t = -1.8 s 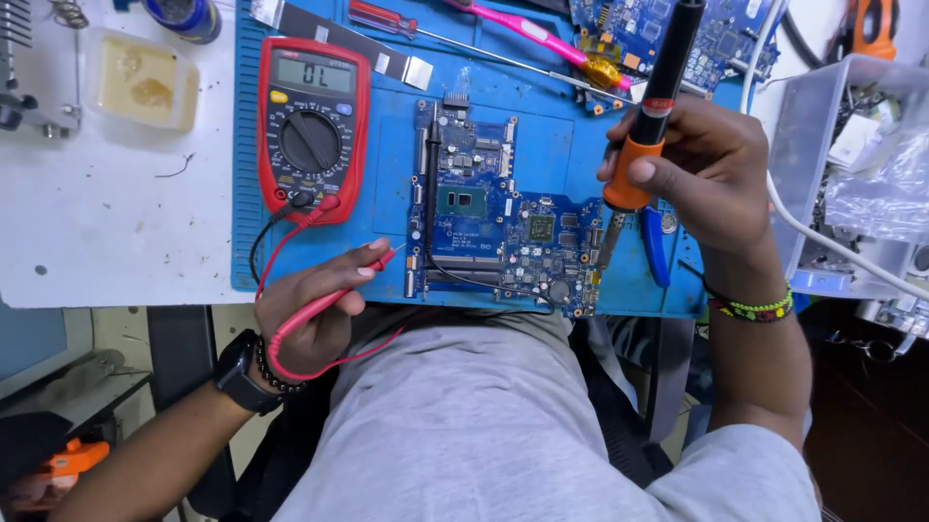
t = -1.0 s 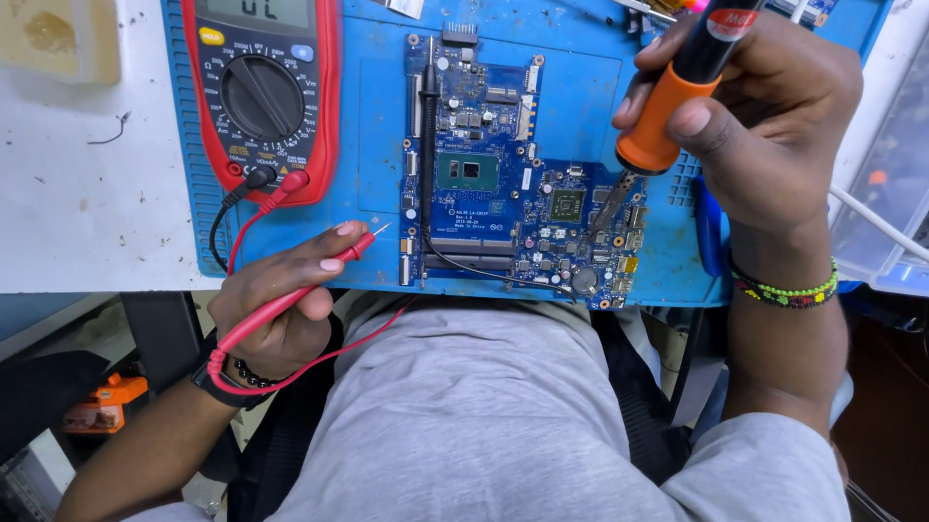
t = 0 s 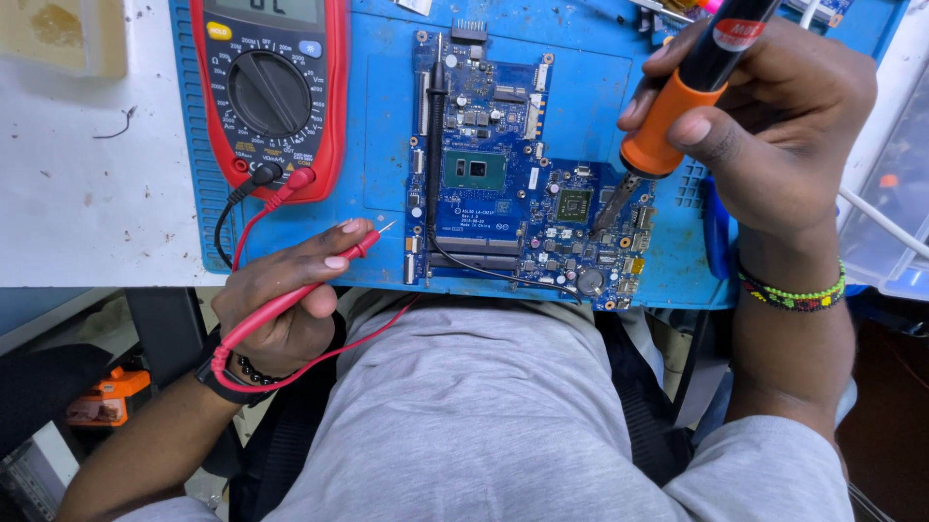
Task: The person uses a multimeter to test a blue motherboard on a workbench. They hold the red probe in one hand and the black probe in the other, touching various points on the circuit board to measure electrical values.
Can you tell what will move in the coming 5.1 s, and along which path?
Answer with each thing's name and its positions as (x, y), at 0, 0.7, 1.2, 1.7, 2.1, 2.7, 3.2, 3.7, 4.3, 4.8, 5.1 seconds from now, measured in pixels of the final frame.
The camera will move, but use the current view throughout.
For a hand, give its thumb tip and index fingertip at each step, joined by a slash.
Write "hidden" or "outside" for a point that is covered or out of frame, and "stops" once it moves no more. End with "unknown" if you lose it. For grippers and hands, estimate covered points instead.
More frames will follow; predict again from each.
orange and black soldering iron: (692, 88) (694, 94) (693, 97) (705, 95) (705, 101) (696, 102) (706, 103) stops
right hand: (676, 133)/(659, 67) (674, 131)/(660, 69) (673, 137)/(659, 75) (686, 139)/(670, 66) (684, 145)/(670, 73) (671, 148)/(660, 81) (684, 147)/(670, 75) stops

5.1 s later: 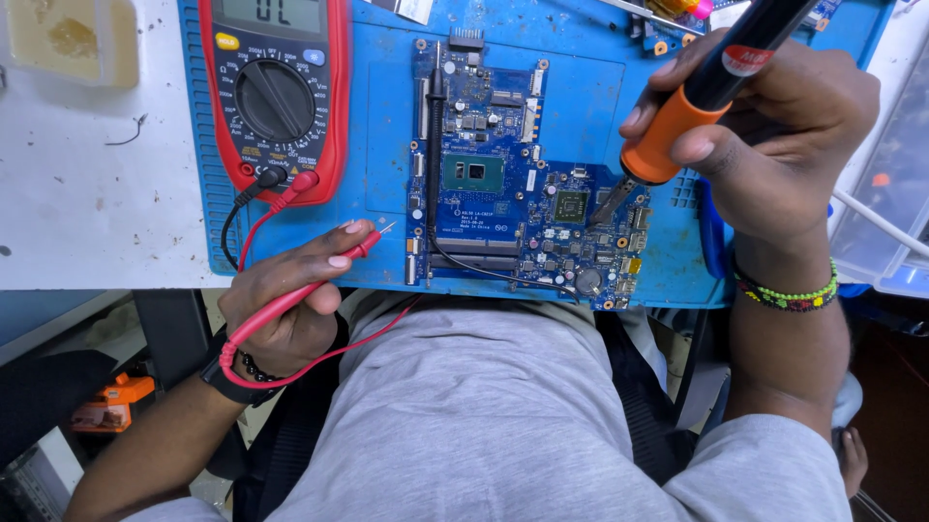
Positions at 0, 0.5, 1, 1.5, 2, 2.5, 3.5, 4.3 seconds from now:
orange and black soldering iron: (697, 106) (696, 106) (694, 108) (708, 109) (701, 114) (695, 119) (691, 132) (682, 155)
right hand: (677, 152)/(662, 80) (673, 154)/(661, 82) (676, 152)/(661, 82) (687, 155)/(672, 81) (681, 161)/(664, 91) (679, 163)/(661, 97) (671, 179)/(660, 107) (660, 197)/(662, 145)

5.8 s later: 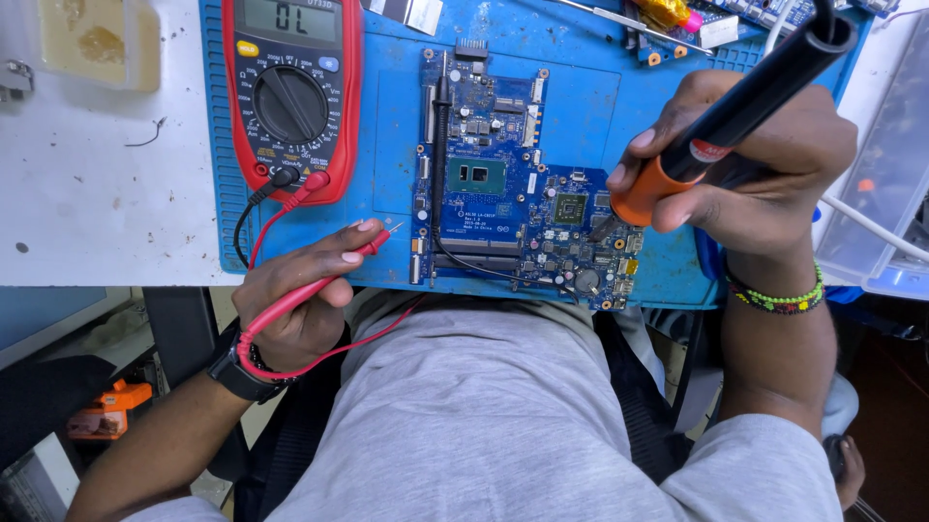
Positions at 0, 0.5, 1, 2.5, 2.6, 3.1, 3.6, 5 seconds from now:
orange and black soldering iron: (675, 174) (674, 173) (680, 172) (674, 170) (670, 170) (688, 161) stops
right hand: (658, 221)/(666, 165) (657, 217)/(663, 165) (662, 215)/(666, 161) (659, 212)/(661, 163) (655, 213)/(656, 164) (670, 208)/(667, 154) (673, 203)/(670, 153) (684, 209)/(662, 145)

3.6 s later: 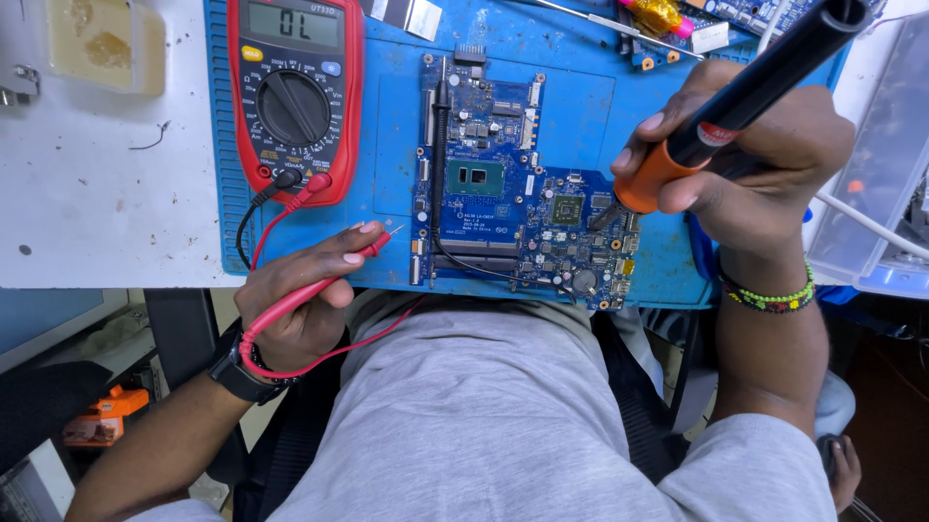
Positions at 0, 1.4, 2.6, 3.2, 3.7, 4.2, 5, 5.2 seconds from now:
right hand: (667, 202)/(663, 154) (678, 208)/(655, 147) (665, 212)/(653, 159) (663, 207)/(654, 160) (664, 205)/(636, 151) (662, 205)/(636, 151) (669, 206)/(656, 161) (667, 208)/(655, 162)

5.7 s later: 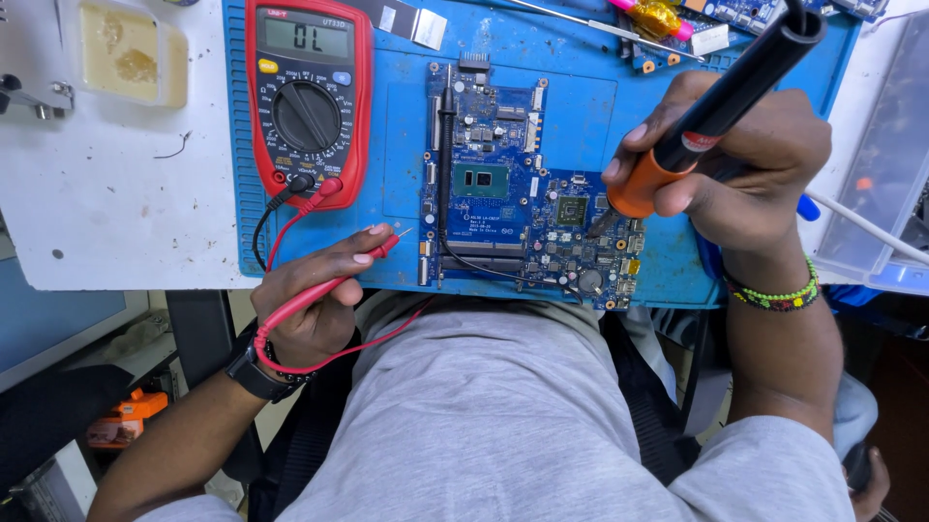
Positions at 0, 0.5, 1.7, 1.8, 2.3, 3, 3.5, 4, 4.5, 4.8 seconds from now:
left hand: (357, 292)/(368, 259) (358, 292)/(366, 259) (357, 292)/(368, 259) (357, 292)/(367, 259) (357, 291)/(368, 259) (359, 290)/(369, 258) (376, 282)/(369, 256) stops

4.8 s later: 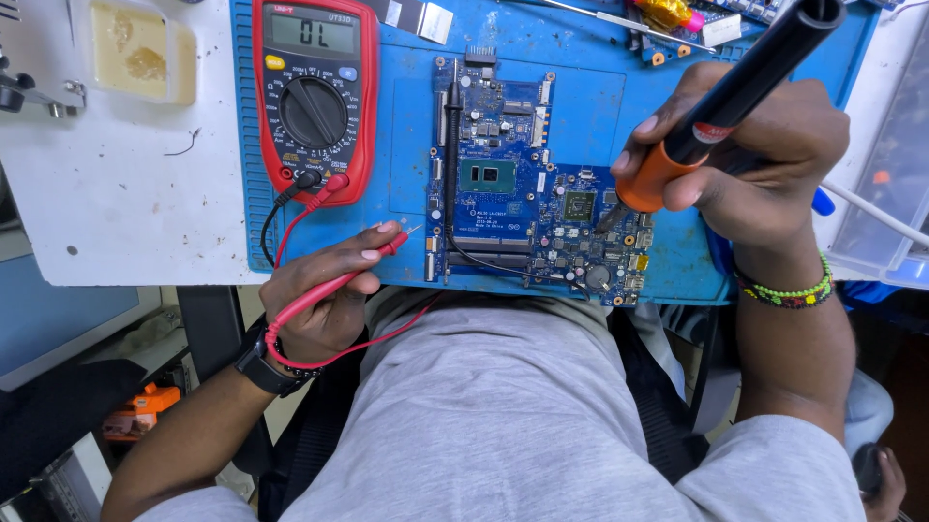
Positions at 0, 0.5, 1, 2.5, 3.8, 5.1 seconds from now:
orange and black soldering iron: (678, 158) (679, 156) (684, 154) (687, 149) outside outside
red multimeter probe: (347, 277) (346, 276) (346, 276) (313, 331) (305, 291) (297, 298)
left hand: (379, 282)/(373, 254) (377, 282)/(374, 253) (378, 283)/(375, 255) (357, 327)/(341, 301) (338, 294)/(309, 286) (327, 298)/(304, 292)
right hand: (671, 197)/(662, 154) (669, 199)/(660, 152) (679, 196)/(668, 149) (681, 182)/(664, 133) outside outside

